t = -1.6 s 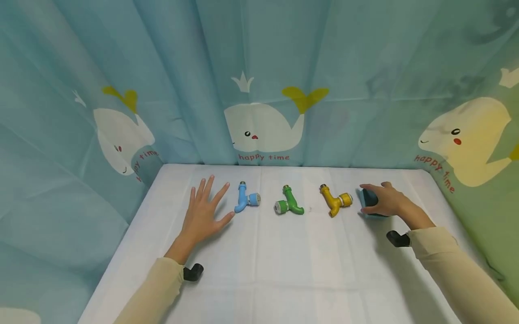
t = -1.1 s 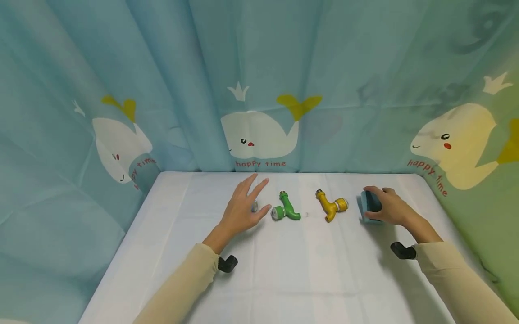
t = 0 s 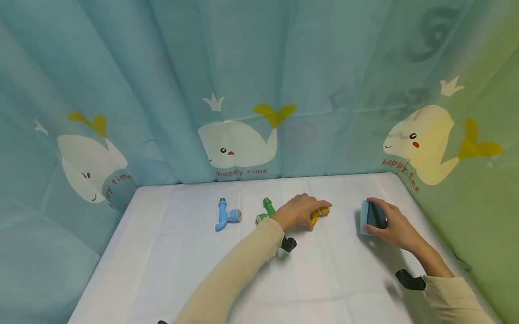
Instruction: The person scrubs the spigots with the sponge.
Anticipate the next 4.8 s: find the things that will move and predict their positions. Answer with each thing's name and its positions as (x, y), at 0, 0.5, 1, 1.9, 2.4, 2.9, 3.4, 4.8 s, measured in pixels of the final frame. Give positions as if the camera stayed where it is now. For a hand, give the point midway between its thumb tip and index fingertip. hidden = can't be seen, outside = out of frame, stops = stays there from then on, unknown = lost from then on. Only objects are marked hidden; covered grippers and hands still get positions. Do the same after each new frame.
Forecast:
yellow spigot: (318, 214) (316, 203) (287, 210) (265, 210) (263, 209) (262, 209) (264, 215) (260, 213)
blue sponge: (372, 218) (366, 215) (322, 217) (285, 228) (279, 230) (279, 226) (290, 226) (283, 216)
left hand: (323, 217) (322, 204) (285, 205) (265, 209) (262, 209) (260, 207) (260, 213) (258, 212)
right hand: (366, 214) (362, 212) (326, 214) (283, 220) (280, 224) (277, 220) (280, 219) (281, 210)

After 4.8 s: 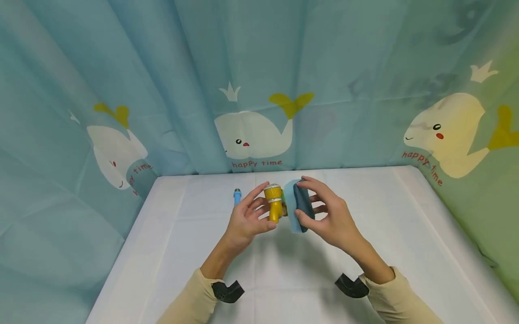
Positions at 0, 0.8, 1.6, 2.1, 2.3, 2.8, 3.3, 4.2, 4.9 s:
yellow spigot: (275, 203) (278, 213) (273, 201) (277, 208) (277, 210) (269, 205) (270, 212) (276, 233) (276, 228)
blue sponge: (298, 206) (300, 200) (294, 216) (301, 216) (307, 212) (313, 213) (315, 219) (294, 208) (300, 205)
left hand: (273, 202) (277, 212) (271, 200) (275, 207) (274, 208) (264, 197) (261, 199) (279, 217) (280, 218)
right hand: (296, 201) (292, 199) (289, 216) (293, 212) (294, 210) (305, 210) (308, 214) (286, 217) (291, 213)

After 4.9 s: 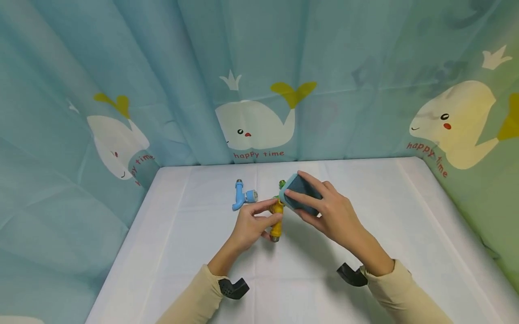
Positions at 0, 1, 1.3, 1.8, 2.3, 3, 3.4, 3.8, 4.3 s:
yellow spigot: (277, 220) (277, 218) (277, 217) (278, 215) (277, 218) (275, 209) (274, 212) (269, 210) (268, 220)
blue sponge: (301, 196) (298, 201) (298, 199) (302, 194) (295, 200) (293, 215) (297, 217) (304, 219) (306, 219)
left hand: (281, 209) (277, 211) (278, 210) (278, 209) (277, 207) (275, 206) (274, 205) (272, 203) (268, 203)
right hand: (292, 205) (291, 206) (292, 203) (293, 199) (290, 205) (289, 211) (289, 213) (297, 214) (299, 216)

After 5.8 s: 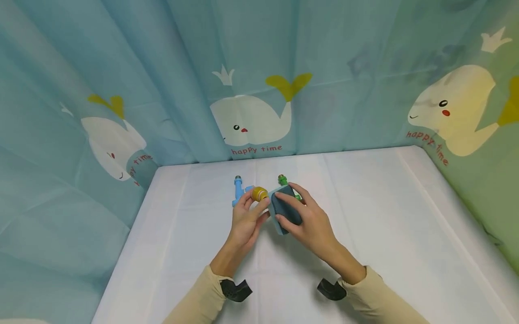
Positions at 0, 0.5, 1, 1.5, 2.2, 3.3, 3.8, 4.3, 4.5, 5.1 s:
yellow spigot: (260, 194) (260, 196) (258, 192) (256, 191) (260, 193) (261, 191) (269, 197) (267, 204) (267, 208) (267, 210)
blue sponge: (285, 209) (292, 205) (285, 205) (279, 203) (285, 203) (291, 208) (297, 202) (295, 209) (284, 205) (286, 193)
left hand: (263, 194) (259, 193) (258, 189) (256, 190) (259, 195) (254, 188) (265, 196) (266, 204) stops
right hand: (280, 207) (283, 203) (280, 201) (275, 200) (282, 197) (300, 190) (294, 195) (285, 203) (282, 201) (278, 203)

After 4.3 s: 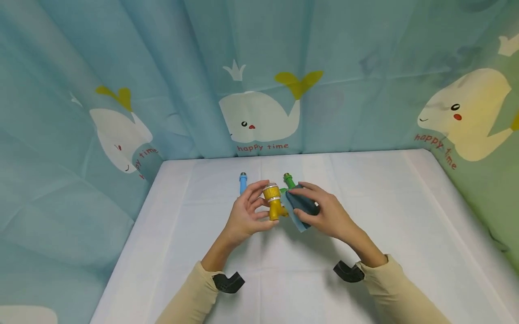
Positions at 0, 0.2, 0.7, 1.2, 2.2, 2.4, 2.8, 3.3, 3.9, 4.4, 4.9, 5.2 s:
yellow spigot: (274, 202) (273, 206) (273, 209) (276, 216) (267, 209) (265, 210) (271, 215) (277, 214) (273, 208) (273, 209) (268, 197) (270, 196)
blue sponge: (302, 209) (291, 204) (294, 192) (290, 199) (312, 205) (313, 205) (314, 207) (318, 204) (298, 215) (292, 210) (286, 216) (288, 214)
left hand: (273, 202) (274, 203) (275, 205) (275, 206) (270, 204) (269, 204) (260, 197) (272, 202) (274, 206) stops
right hand: (292, 202) (289, 200) (286, 202) (287, 206) (307, 203) (309, 204) (309, 206) (313, 204) (291, 210) (288, 204) (283, 216) (283, 216)

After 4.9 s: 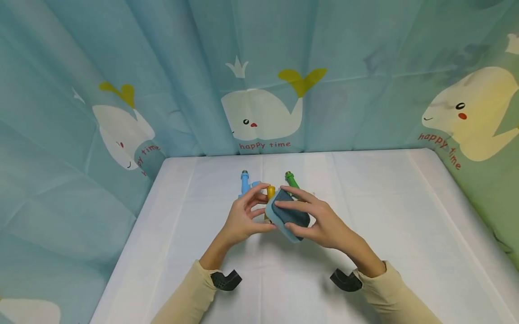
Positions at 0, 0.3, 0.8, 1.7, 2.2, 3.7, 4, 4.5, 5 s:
yellow spigot: (270, 195) (271, 194) (268, 199) (259, 194) (259, 191) (270, 213) (267, 212) (257, 203) (263, 211)
blue sponge: (288, 214) (289, 212) (292, 210) (291, 201) (290, 198) (291, 212) (294, 221) (298, 219) (307, 214)
left hand: (273, 206) (273, 206) (269, 199) (256, 191) (255, 191) (268, 215) (266, 212) (255, 196) (263, 202)
right hand: (284, 214) (284, 214) (287, 206) (280, 203) (284, 198) (286, 206) (286, 211) (293, 212) (305, 207)

